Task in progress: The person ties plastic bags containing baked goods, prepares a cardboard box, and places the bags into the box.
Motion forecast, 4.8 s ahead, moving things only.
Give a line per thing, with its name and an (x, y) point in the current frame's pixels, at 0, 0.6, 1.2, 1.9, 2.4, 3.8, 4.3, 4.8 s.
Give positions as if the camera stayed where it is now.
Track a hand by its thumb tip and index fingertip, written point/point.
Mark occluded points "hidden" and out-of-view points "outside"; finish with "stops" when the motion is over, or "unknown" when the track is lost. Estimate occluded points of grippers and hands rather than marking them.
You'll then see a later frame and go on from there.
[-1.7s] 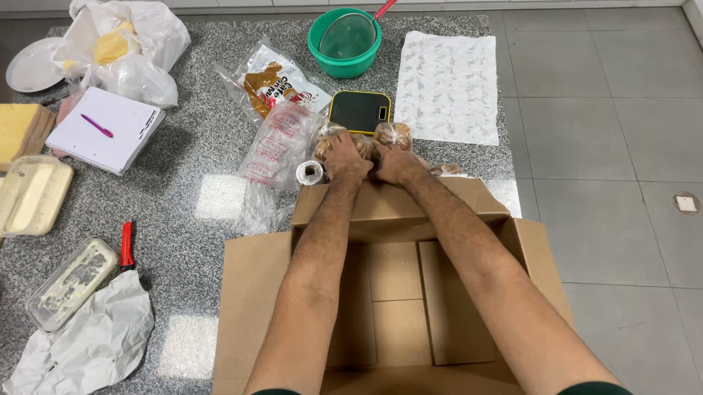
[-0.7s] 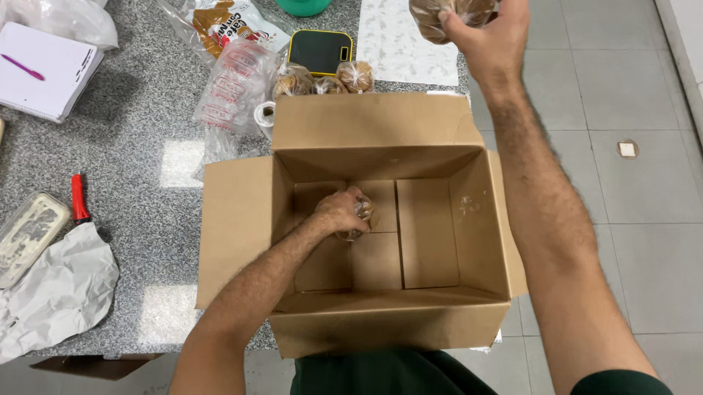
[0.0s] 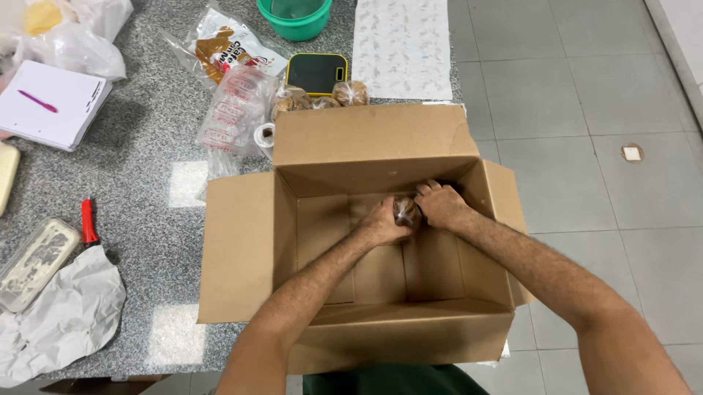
cardboard box: (384, 239) (376, 242) (367, 224) stops
clear bag of cookies: (405, 213) (371, 205) stops
clear bag of cookies: (431, 195) (418, 188) stops
clear bag of cookies: hidden (294, 132) (273, 88) (293, 65) (390, 255) (384, 245) stops
clear bag of cookies: (323, 103) (323, 103) (310, 98) (356, 49) (417, 230) (425, 224) stops
clear bag of cookies: (290, 102) (290, 102) (290, 102) (290, 102) (290, 102) (278, 92) (318, 42) (397, 256)
clear bag of cookies: (350, 93) (350, 93) (350, 93) (350, 93) (350, 93) (340, 89) (365, 51) (435, 255)
left hand: (414, 236)/(398, 210) (323, 151)/(318, 158) (294, 99)/(290, 85) (300, 95)/(273, 64) (399, 265)/(399, 238) (300, 99)/(284, 79) (325, 75)/(305, 38) (395, 284)/(396, 248)
right hand: (428, 226)/(416, 203) (320, 144)/(328, 147) (317, 115)/(303, 88) (352, 81)/(369, 28) (434, 259)/(411, 219) (343, 111)/(348, 84) (365, 86)/(378, 35) (442, 284)/(433, 245)

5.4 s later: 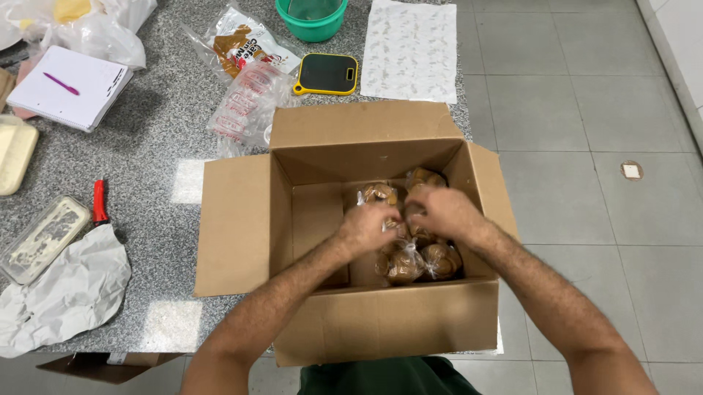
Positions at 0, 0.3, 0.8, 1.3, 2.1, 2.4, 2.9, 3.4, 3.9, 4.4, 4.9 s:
cardboard box: (371, 228) (377, 231) (377, 258) (365, 236) (365, 236) (365, 236) (365, 236) (365, 236) (357, 241) (353, 216) (362, 237)
clear bag of cookies: (372, 116) (372, 116) (372, 116) (373, 124) (423, 176) (427, 208) (428, 244) (434, 249) (434, 260) stops
pair of clear cookie bags: hidden hidden (334, 137) (339, 138) (348, 94) (384, 90) (406, 215) (408, 212) stops
clear bag of cookies: hidden hidden hidden (409, 117) (409, 117) hidden hidden hidden (412, 121) (416, 100) (470, 86)
left hand: (398, 240)/(401, 230) (334, 166)/(337, 137) (341, 160)/(324, 161) (351, 158)/(348, 141) (359, 108)/(340, 95) (382, 122)/(362, 98) (412, 212)/(398, 188) (430, 184)/(429, 180) (407, 149)/(399, 144) (412, 146)/(410, 122) (423, 165)/(398, 130)
right hand: (410, 230)/(408, 212) (396, 166)/(394, 133) (361, 132)/(382, 146) (374, 151)/(360, 123) (422, 208)/(423, 170) (426, 241)/(427, 201) (423, 271)/(426, 239) (432, 244)/(430, 222) (414, 176)/(418, 163) (421, 176)/(420, 162) (417, 170)/(424, 154)

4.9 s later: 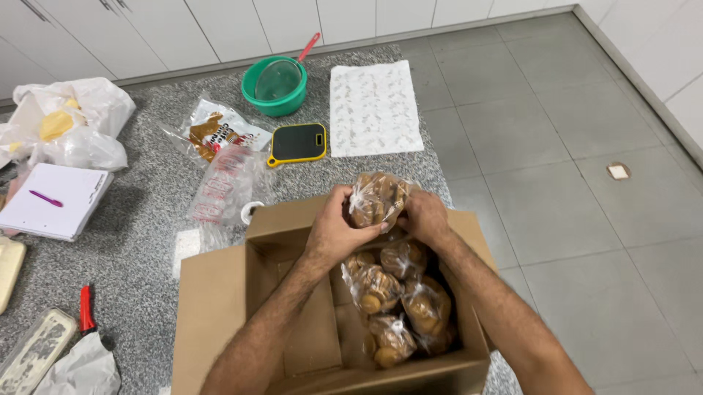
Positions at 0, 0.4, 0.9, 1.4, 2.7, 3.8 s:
cardboard box: (351, 302) (349, 300) (349, 300) (363, 306) (399, 311) (365, 308)
clear bag of cookies: (378, 201) (429, 295) (421, 288) (420, 302) stops
left hand: (387, 235)/(358, 203) (428, 337)/(422, 317) (402, 334)/(399, 300) (267, 353)/(256, 332) (289, 362)/(270, 338) (279, 359)/(246, 339)
right hand: (393, 227)/(397, 210) (438, 261)/(438, 245) (439, 311)/(444, 285) (465, 313)/(470, 280) (524, 346)/(519, 311) (467, 322)/(481, 293)

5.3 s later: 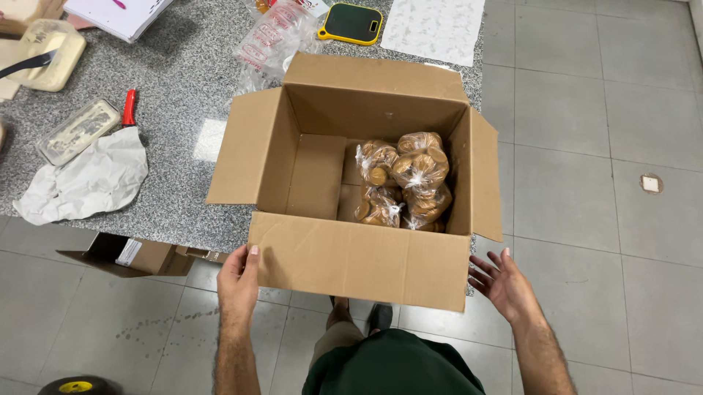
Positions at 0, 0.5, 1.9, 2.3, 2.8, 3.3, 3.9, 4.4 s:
cardboard box: (368, 170) (364, 173) (364, 173) (369, 171) (369, 164) (369, 174) (367, 165) (375, 157)
left hand: (258, 254)/(254, 248) (274, 241)/(252, 230) (263, 167)/(252, 150) (320, 262)/(300, 217) (308, 245)/(294, 225) (238, 231)/(233, 222) (269, 234)/(236, 191) (285, 228)/(272, 190)
right hand: (506, 253)/(491, 259) (528, 242)/(522, 238) (495, 199)/(502, 180) (427, 273)/(471, 215) (430, 252)/(454, 243) (491, 252)/(499, 236) (464, 259)/(484, 232) (501, 240)/(498, 220)

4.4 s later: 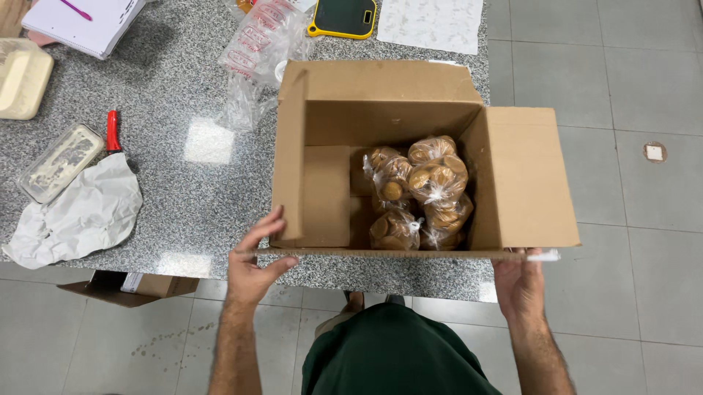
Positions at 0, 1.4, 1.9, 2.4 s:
cardboard box: (390, 176) (381, 159) (375, 172) (382, 183)
left hand: (304, 268)/(286, 229) (306, 199)/(271, 141) (231, 78)/(274, 90) (283, 139)/(271, 116)
right hand: (534, 259)/(526, 232) (435, 192)/(461, 158) (421, 191)/(460, 149) (475, 161)/(482, 170)

